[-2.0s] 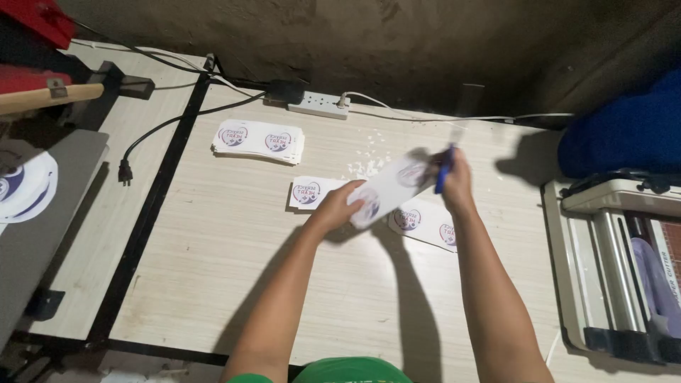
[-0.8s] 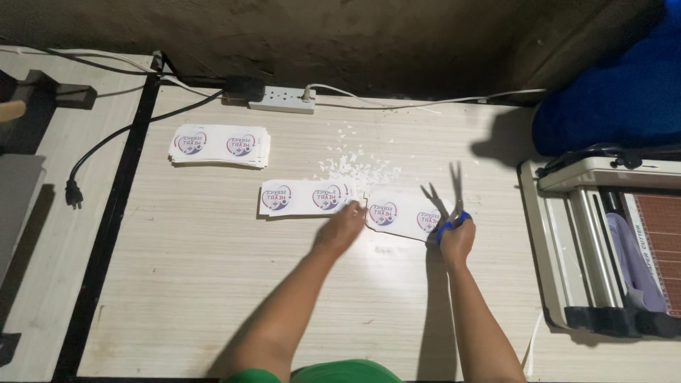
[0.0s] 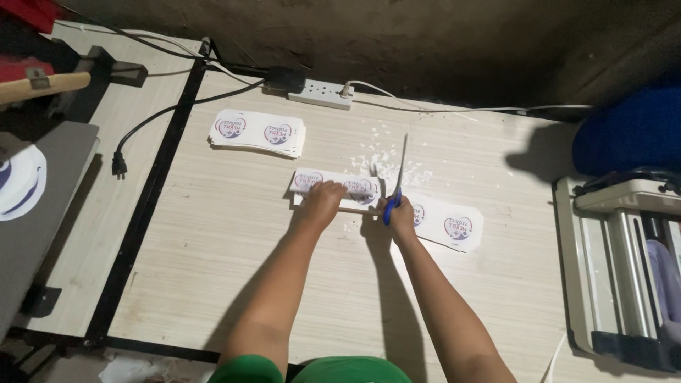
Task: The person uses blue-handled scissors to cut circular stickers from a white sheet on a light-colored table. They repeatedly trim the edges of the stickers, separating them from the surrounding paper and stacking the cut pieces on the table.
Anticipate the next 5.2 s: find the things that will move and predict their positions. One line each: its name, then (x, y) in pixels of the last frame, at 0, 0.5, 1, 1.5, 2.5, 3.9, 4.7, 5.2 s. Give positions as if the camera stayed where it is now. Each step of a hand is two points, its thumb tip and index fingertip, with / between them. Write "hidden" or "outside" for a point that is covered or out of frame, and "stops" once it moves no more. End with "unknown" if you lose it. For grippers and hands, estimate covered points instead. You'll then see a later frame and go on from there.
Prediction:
blue-handled scissors: (398, 187) (413, 184) (415, 172) (413, 204) (404, 203) (423, 169) (400, 205) (409, 202)
white sheet with two logos: (336, 186) (349, 186) (357, 185) (340, 176) (337, 168) (367, 205) (340, 174) (342, 174)
left hand: (336, 193)/(346, 189) (358, 182)/(366, 177) (356, 195)/(363, 206) (330, 181)/(329, 171) (329, 180)/(327, 177) (348, 192)/(358, 194) (339, 189)/(344, 188) (340, 188)/(345, 190)
right hand: (380, 199)/(385, 202) (401, 184)/(397, 189) (394, 187)/(403, 180) (422, 231)/(404, 224) (406, 233)/(405, 231) (403, 191)/(410, 190) (403, 232)/(396, 229) (411, 236)/(409, 230)

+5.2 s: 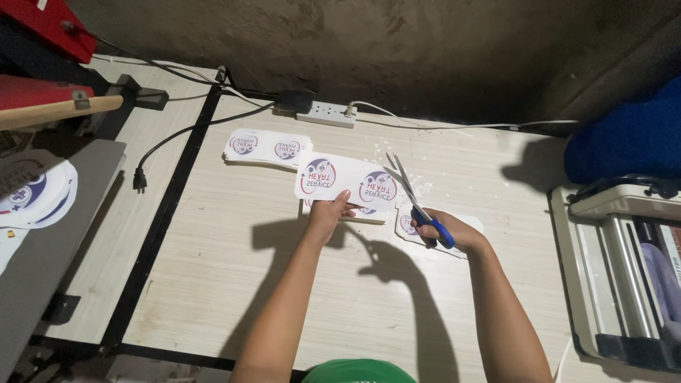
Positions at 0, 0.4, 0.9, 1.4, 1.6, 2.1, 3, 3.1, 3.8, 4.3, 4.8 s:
blue-handled scissors: (413, 200) (413, 199) (417, 201) (411, 194) (410, 193) (410, 192) (420, 191) (432, 180) (496, 218) (493, 217) (408, 187)
white sheet with two logos: (348, 182) (350, 180) (355, 187) (364, 197) (364, 198) (366, 200) (365, 211) (376, 222) (443, 226) stops
left hand: (347, 192)/(352, 194) (349, 192)/(355, 194) (348, 193)/(344, 187) (351, 191)/(351, 186) (352, 193)/(353, 187) (354, 193)/(354, 187) (356, 201)/(355, 193) (372, 211)/(373, 201) (412, 214)/(422, 199) (402, 218)/(414, 209) (330, 198)/(312, 183)
right hand: (417, 231)/(414, 228) (420, 231)/(416, 229) (418, 228)/(419, 228) (413, 220)/(409, 219) (412, 219)/(408, 217) (414, 218)/(409, 218) (410, 204)/(413, 211) (413, 199)/(418, 194) (483, 229)/(488, 228) (482, 233)/(495, 228) (408, 206)/(414, 190)

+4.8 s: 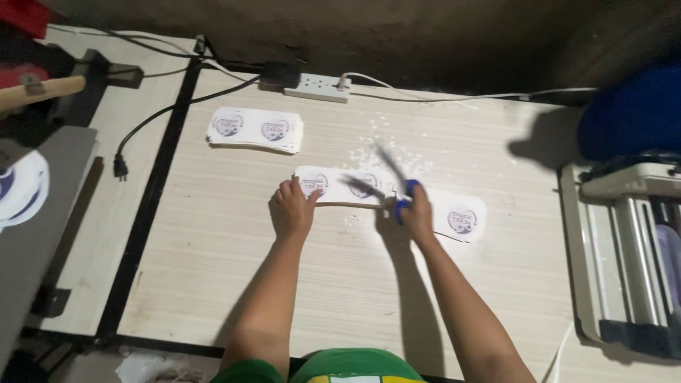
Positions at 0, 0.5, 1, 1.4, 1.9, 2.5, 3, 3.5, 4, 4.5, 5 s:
blue-handled scissors: (402, 180) (364, 193) (388, 183) (410, 174) (408, 182) (401, 197) (401, 198) (407, 197) (401, 191) (399, 190) (415, 168)
white sheet with two logos: (338, 185) (336, 183) (337, 187) (351, 185) (335, 172) (335, 169) (336, 169) (338, 173) (353, 196) (355, 198) (362, 217)
left hand: (317, 193)/(297, 178) (314, 200)/(293, 180) (312, 196)/(301, 185) (315, 189)/(315, 182) (325, 183)/(333, 183) (324, 179)/(332, 182) (324, 179)/(332, 180) (320, 179)/(322, 181) (340, 187)/(341, 199) (343, 190)/(342, 201) (354, 202)/(356, 197)
right hand: (401, 200)/(408, 183) (368, 207)/(368, 187) (384, 203)/(389, 192) (389, 187)/(395, 184) (397, 198)/(396, 196) (407, 228)/(399, 223) (407, 231)/(400, 225) (406, 229)/(411, 227) (405, 223)/(399, 215) (401, 222)/(400, 217) (394, 195)/(402, 194)

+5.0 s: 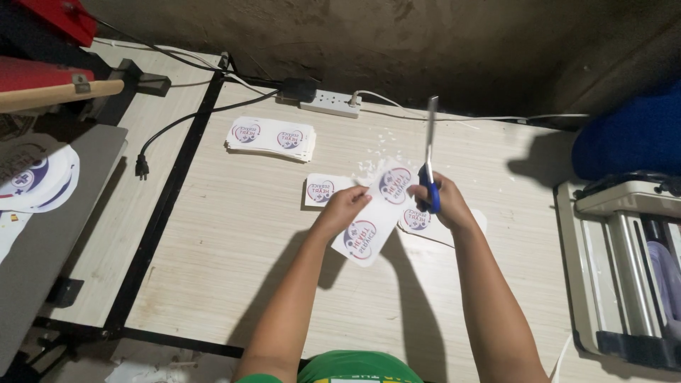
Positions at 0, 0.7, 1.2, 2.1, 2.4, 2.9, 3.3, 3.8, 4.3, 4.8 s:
blue-handled scissors: (428, 165) (422, 169) (416, 188) (418, 182) (420, 181) (421, 184) (426, 164) (489, 188) (491, 205) (492, 201)
white sheet with two logos: (377, 212) (364, 166) (355, 165) (381, 192) (383, 198) (381, 202) (383, 217) (427, 200) (442, 208) (444, 210)
left hand: (370, 196)/(371, 193) (359, 179)/(365, 188) (348, 176)/(356, 181) (366, 192)/(367, 188) (368, 195)/(370, 192) (366, 197)/(368, 192) (372, 202)/(373, 194) (395, 198)/(394, 188) (411, 200)/(420, 192) (391, 195)/(394, 183)
right hand: (407, 189)/(415, 190) (407, 190)/(410, 191) (426, 214)/(415, 217) (423, 209)/(415, 209) (425, 208)/(420, 206) (426, 211)/(429, 212) (414, 190)/(416, 184) (464, 196)/(470, 197) (480, 217)/(488, 213) (481, 218)/(489, 214)

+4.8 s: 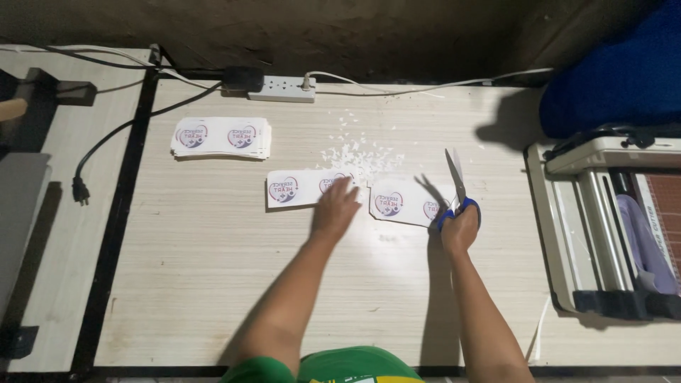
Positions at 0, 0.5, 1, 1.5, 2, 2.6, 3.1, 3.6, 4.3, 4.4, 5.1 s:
blue-handled scissors: (461, 196) (356, 178) (366, 170) (366, 176) (361, 180) (374, 179) (373, 201) (367, 203) (374, 199) (374, 201) (371, 194)
white sheet with two logos: (309, 187) (309, 187) (309, 187) (309, 187) (311, 190) (320, 190) (310, 178) (307, 173) (323, 189) (325, 190) (332, 196)
left hand: (354, 204)/(356, 190) (308, 209)/(310, 198) (309, 211)/(310, 202) (311, 211)/(310, 201) (313, 211)/(310, 200) (336, 225)/(328, 220) (301, 190)/(306, 189) (292, 189)/(300, 191) (308, 194)/(305, 186) (308, 193)/(308, 185) (316, 197)/(320, 189)
right hand: (451, 214)/(459, 209) (349, 198)/(353, 194) (355, 189)/(360, 185) (352, 192)/(356, 194) (345, 191)/(347, 193) (356, 194)/(361, 189) (370, 225)/(366, 224) (380, 237)/(370, 231) (382, 229)/(375, 226) (384, 229)/(375, 225) (377, 223)/(375, 221)

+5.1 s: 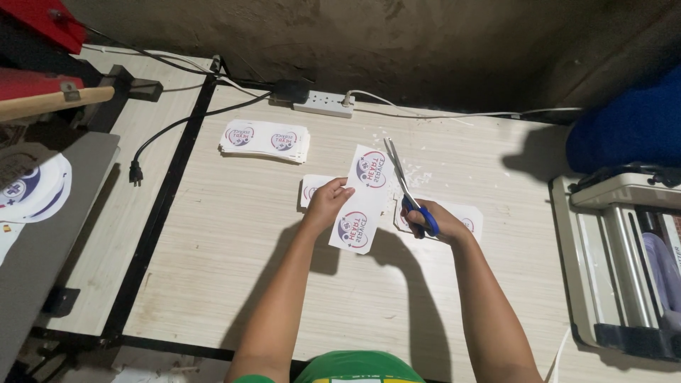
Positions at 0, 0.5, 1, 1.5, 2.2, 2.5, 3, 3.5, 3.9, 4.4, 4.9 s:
blue-handled scissors: (405, 189) (421, 173) (414, 177) (408, 193) (408, 192) (408, 188) (407, 187) (409, 188) (408, 169) (481, 180) (497, 210)
white sheet with two logos: (361, 199) (372, 220) (357, 175) (344, 172) (341, 169) (364, 198) (365, 205) (366, 207) (369, 227) (417, 202) (445, 213)
left hand: (353, 190)/(356, 184) (363, 204)/(365, 197) (355, 189)/(359, 194) (338, 182)/(341, 181) (336, 178)/(337, 179) (351, 189)/(349, 198) (355, 192)/(355, 203) (355, 194)/(357, 204) (367, 211)/(357, 221) (382, 201)/(382, 194) (414, 208)/(422, 203)
right hand: (410, 214)/(405, 217) (405, 196)/(410, 195) (395, 196)/(397, 196) (418, 222)/(405, 221) (409, 219)/(412, 222) (420, 217)/(406, 215) (414, 217)/(411, 214) (415, 219)/(414, 217) (399, 201)/(406, 189) (458, 192)/(465, 189) (484, 219)/(492, 216)

